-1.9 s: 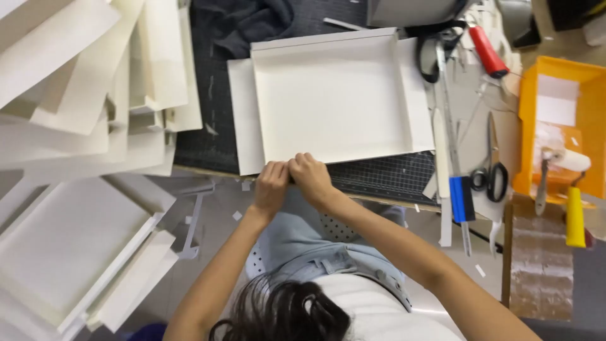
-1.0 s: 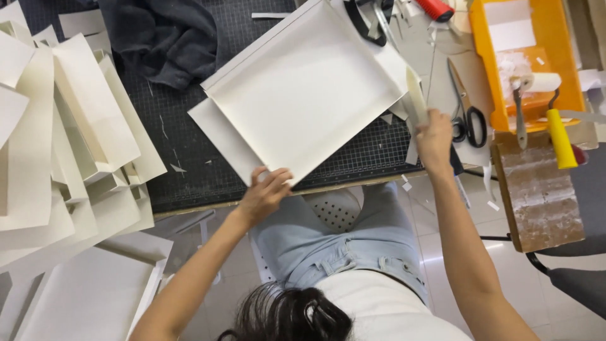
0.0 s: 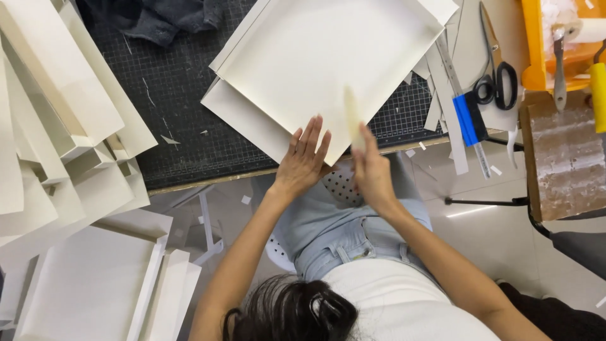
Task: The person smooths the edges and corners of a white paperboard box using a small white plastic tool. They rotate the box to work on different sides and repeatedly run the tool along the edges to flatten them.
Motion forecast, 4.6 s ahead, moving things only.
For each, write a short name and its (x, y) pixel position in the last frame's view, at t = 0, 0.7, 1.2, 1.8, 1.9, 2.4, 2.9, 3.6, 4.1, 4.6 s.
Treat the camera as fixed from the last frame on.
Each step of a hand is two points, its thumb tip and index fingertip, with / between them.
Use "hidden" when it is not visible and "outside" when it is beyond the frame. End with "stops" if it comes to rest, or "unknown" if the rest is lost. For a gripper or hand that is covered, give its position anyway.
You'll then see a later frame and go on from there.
white paperboard box: (327, 55) (334, 50) (336, 54) (340, 57) (338, 58) (338, 58) (338, 59) (341, 56) (342, 56) (330, 63)
white plastic bone folder: (354, 123) (320, 138) outside (467, 33) (468, 49) (487, 38) (466, 50) (438, 69) (363, 159) (366, 201)
left hand: (341, 164)/(332, 130) (337, 165)/(329, 129) (343, 167)/(333, 127) (291, 30)/outside (296, 27)/outside (297, 24)/outside (298, 23)/outside (299, 21)/outside (293, 31)/outside (256, 18)/(254, 23)
right hand: (354, 154)/(360, 126) (334, 166)/(329, 138) (458, 27)/outside (467, 48)/(464, 35) (472, 48)/(466, 43) (494, 31)/(478, 36) (468, 62)/(464, 53) (443, 71)/(440, 60) (403, 166)/(375, 150) (391, 190)/(388, 169)

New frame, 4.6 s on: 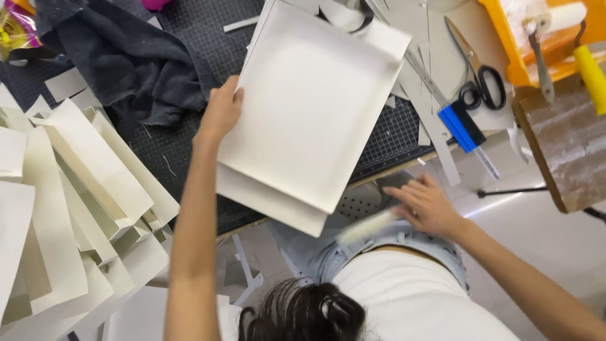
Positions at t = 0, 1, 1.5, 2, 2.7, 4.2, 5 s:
white paperboard box: (311, 109) (173, 134) (165, 132) (165, 129) (165, 128) (167, 127) (167, 119)
white plastic bone folder: (371, 225) (283, 137) (286, 131) (285, 145) (283, 156) (285, 130) (293, 107)
left hand: (239, 90)/(238, 94) (171, 119)/(143, 50) (175, 116)/(140, 50) (186, 119)/(142, 51) (189, 117)/(141, 50) (185, 117)/(148, 47) (179, 120)/(148, 49)
right hand: (392, 211)/(385, 192) (287, 140)/(272, 128) (268, 129)/(261, 116) (283, 140)/(255, 134) (274, 156)/(252, 146) (264, 130)/(259, 113) (272, 104)/(267, 89)

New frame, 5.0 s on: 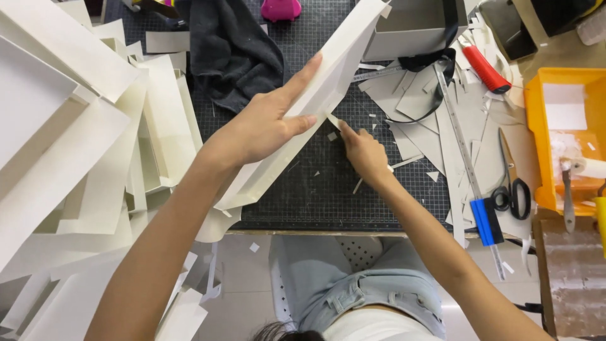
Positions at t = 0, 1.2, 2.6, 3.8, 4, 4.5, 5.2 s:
white paperboard box: (301, 112) (299, 107) (300, 110) (289, 115) (289, 117) stops
white plastic bone folder: (359, 143) (360, 136) (368, 123) (333, 176) (314, 204) (317, 197) (328, 173)
left hand: (312, 117)/(319, 55) (313, 114)/(315, 52) (312, 120)/(322, 55) (314, 113)/(313, 49) (313, 109)/(311, 51) (308, 110)/(310, 53) (313, 110)/(315, 71)
right hand: (344, 134)/(341, 119) (342, 129)/(336, 119) (351, 111)/(349, 100) (319, 173)/(313, 157) (312, 198)/(296, 179) (315, 194)/(293, 178) (317, 167)/(313, 154)

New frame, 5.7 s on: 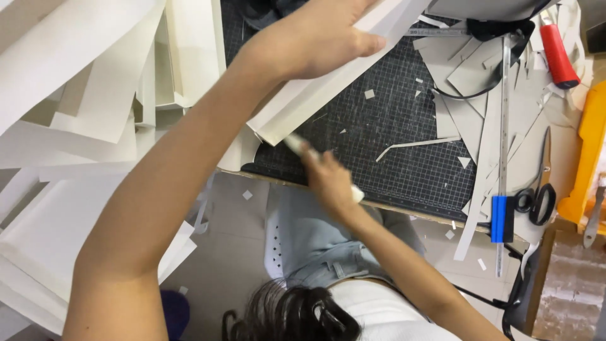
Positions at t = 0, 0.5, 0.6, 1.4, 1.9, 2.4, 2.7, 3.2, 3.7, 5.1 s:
white paperboard box: (341, 55) (336, 53) (336, 51) (331, 59) (333, 61) (326, 66) (327, 66) (327, 70) (325, 71) (360, 31)
white plastic bone folder: (323, 167) (315, 170) (320, 167) (318, 161) (307, 172) (320, 158) (323, 159) (321, 163) (338, 149) (395, 136)
left hand: (382, 40)/(379, 8) (378, 39)/(385, 14) (380, 35)/(390, 6) (377, 34)/(376, 15) (381, 38)/(381, 21) (380, 42)/(363, 36) (381, 42)/(337, 66) (381, 42)/(349, 61) (383, 40)/(359, 48) outside
right hand: (323, 157)/(311, 136) (312, 168)/(296, 149) (312, 158)/(300, 143) (307, 156)/(294, 140) (301, 164)/(285, 142) (302, 152)/(296, 139) (303, 153)/(298, 140) (302, 158)/(298, 143) (335, 139)/(311, 121) (410, 138)/(408, 127)

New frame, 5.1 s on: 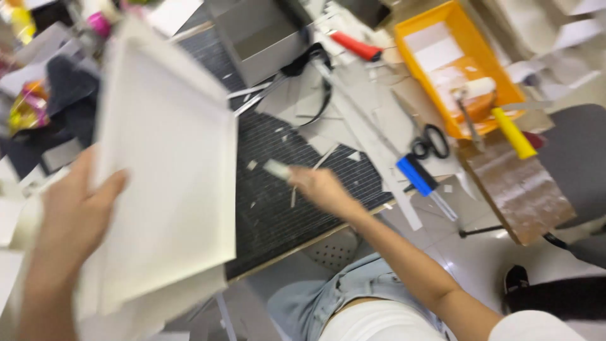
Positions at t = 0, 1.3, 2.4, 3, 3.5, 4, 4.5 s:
white paperboard box: (166, 170) (287, 169) (278, 165) (269, 172) (270, 166) (270, 166) (267, 170)
white plastic bone folder: (295, 178) (395, 128) stops
glue brush: (468, 121) (477, 54) (339, 205) (316, 260) (354, 201) (359, 177) (312, 262)
left hand: (121, 175)/(115, 150) (325, 251)/(314, 220) (305, 242)/(288, 225) (300, 247)/(282, 229) (300, 244)/(283, 227) (302, 245)/(279, 233) (299, 246)/(281, 238)
right hand: (291, 181)/(288, 172) (464, 51)/(464, 57) (341, 197)/(339, 200) (313, 248)/(314, 249) (343, 191)/(345, 193) (351, 168)/(352, 173) (308, 254)/(312, 255)

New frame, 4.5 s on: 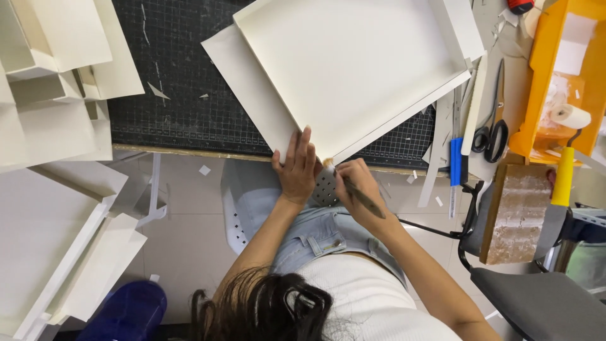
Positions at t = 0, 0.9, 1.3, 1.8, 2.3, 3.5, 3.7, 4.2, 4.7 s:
white paperboard box: (348, 52) (354, 51) (361, 46) (365, 51) (369, 43) (347, 53) (347, 52) (350, 50) (347, 54)
glue brush: (354, 190) (364, 175) (488, 113) (473, 135) (582, 133) (483, 119) (460, 121) (497, 116) (543, 105)
left hand: (321, 162)/(315, 142) (327, 165)/(308, 138) (336, 162)/(305, 137) (337, 164)/(307, 139) (329, 168)/(305, 131) (386, 132)/(414, 84) (394, 129)/(414, 78) (404, 127)/(411, 79) (431, 102)/(424, 69)
right hand: (336, 176)/(339, 180) (354, 168)/(352, 175) (481, 91)/(474, 95) (456, 113)/(449, 117) (570, 111)/(569, 116) (466, 102)/(460, 106) (438, 111)/(427, 121) (481, 98)/(476, 101) (524, 89)/(521, 91)

